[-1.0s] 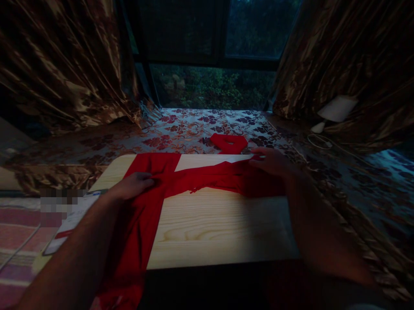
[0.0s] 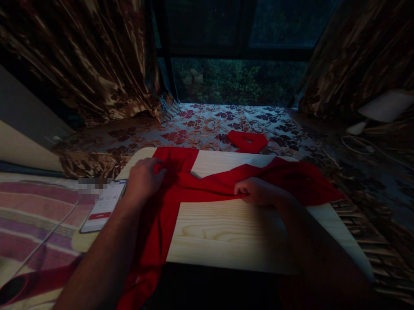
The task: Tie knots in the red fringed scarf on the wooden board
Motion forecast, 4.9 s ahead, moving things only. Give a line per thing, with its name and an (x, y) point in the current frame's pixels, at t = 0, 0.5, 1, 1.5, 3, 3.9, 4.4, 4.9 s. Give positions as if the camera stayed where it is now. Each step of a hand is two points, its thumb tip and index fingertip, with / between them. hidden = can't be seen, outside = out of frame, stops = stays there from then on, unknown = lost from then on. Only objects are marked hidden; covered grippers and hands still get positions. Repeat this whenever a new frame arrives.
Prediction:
red fringed scarf: (217, 185) (217, 186) (219, 186) (222, 185) (258, 188) (217, 201) (234, 169) (231, 158)
left hand: (167, 171)/(165, 167) (188, 202)/(185, 197) (168, 193)/(163, 198) (160, 195)/(155, 200) (184, 206)/(182, 179) (189, 163)/(201, 155) (194, 193)/(202, 172) (196, 162)/(196, 154)
right hand: (248, 199)/(239, 199) (246, 199)/(237, 196) (244, 189)/(244, 188) (247, 178)/(246, 179) (292, 157)/(289, 158) (255, 210)/(256, 204) unknown

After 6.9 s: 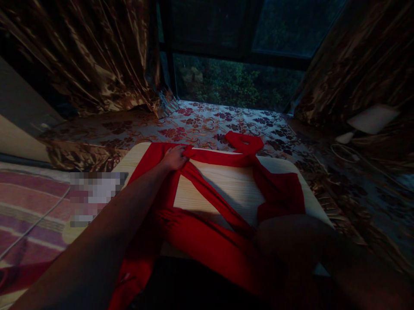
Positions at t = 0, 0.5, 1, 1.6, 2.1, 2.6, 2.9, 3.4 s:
red fringed scarf: (223, 207) (235, 187) (240, 182) (250, 178) (273, 179) (277, 187) (281, 194) (268, 209)
right hand: (265, 272)/(269, 260) (255, 210)/(255, 201) (274, 189)/(280, 176) (286, 176)/(284, 170) (308, 150)/(302, 150) unknown

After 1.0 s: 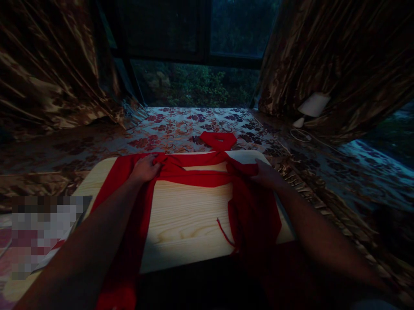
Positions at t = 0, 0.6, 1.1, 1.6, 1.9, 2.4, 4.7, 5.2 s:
red fringed scarf: (217, 178) (225, 172) (245, 169) (250, 175) (252, 181) (244, 197) hidden (216, 183)
right hand: (247, 178)/(251, 165) (253, 164)/(251, 159) (266, 138)/(263, 139) unknown

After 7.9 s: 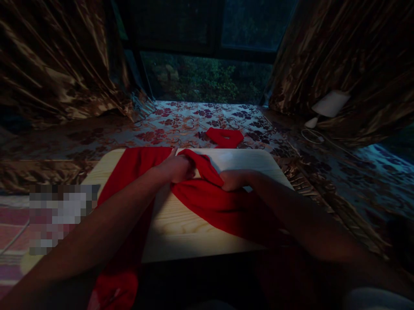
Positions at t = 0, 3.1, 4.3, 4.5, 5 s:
red fringed scarf: (213, 191) (211, 175) (213, 181) stops
left hand: (192, 175)/(188, 176) (207, 154)/(209, 154) (197, 151)/(206, 153) (204, 154)/(209, 156) (199, 171)/(199, 157)

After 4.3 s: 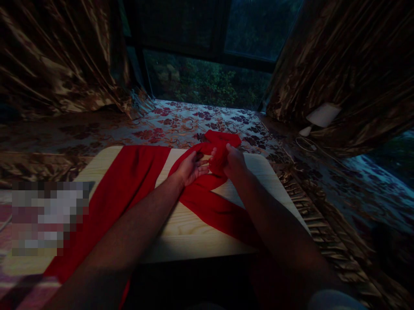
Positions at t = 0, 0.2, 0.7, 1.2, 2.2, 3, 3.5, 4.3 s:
red fringed scarf: (210, 183) (211, 183) (208, 184) (215, 185) (212, 183) (205, 183) (207, 176) (208, 165)
left hand: (196, 152)/(205, 155) (203, 155)/(208, 157) (197, 173)/(197, 158) (200, 164)/(207, 152) (193, 169)/(191, 173) (184, 163)/(193, 165) (207, 222)/(224, 205) (208, 175)/(205, 178)
right hand: (223, 139)/(217, 146) (231, 164)/(230, 162) unknown

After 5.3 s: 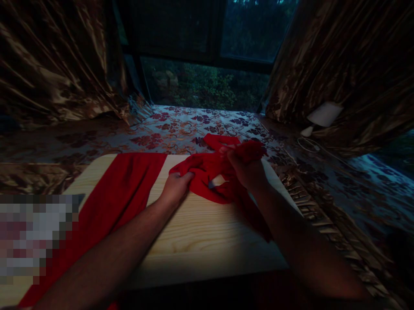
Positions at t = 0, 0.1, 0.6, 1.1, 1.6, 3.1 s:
red fringed scarf: (206, 177) (206, 177) (217, 194) (220, 192) (213, 201) (215, 196)
left hand: (194, 173)/(195, 175) (193, 172)/(193, 173) (197, 184)/(197, 171) (195, 172)/(192, 169) (204, 180)/(207, 172) (207, 195)/(211, 184)
right hand: (226, 153)/(219, 151) (228, 190)/(215, 174) (230, 183)/(235, 179) (232, 169)/(229, 168) (207, 188)/(203, 184) (222, 207)/(223, 208)

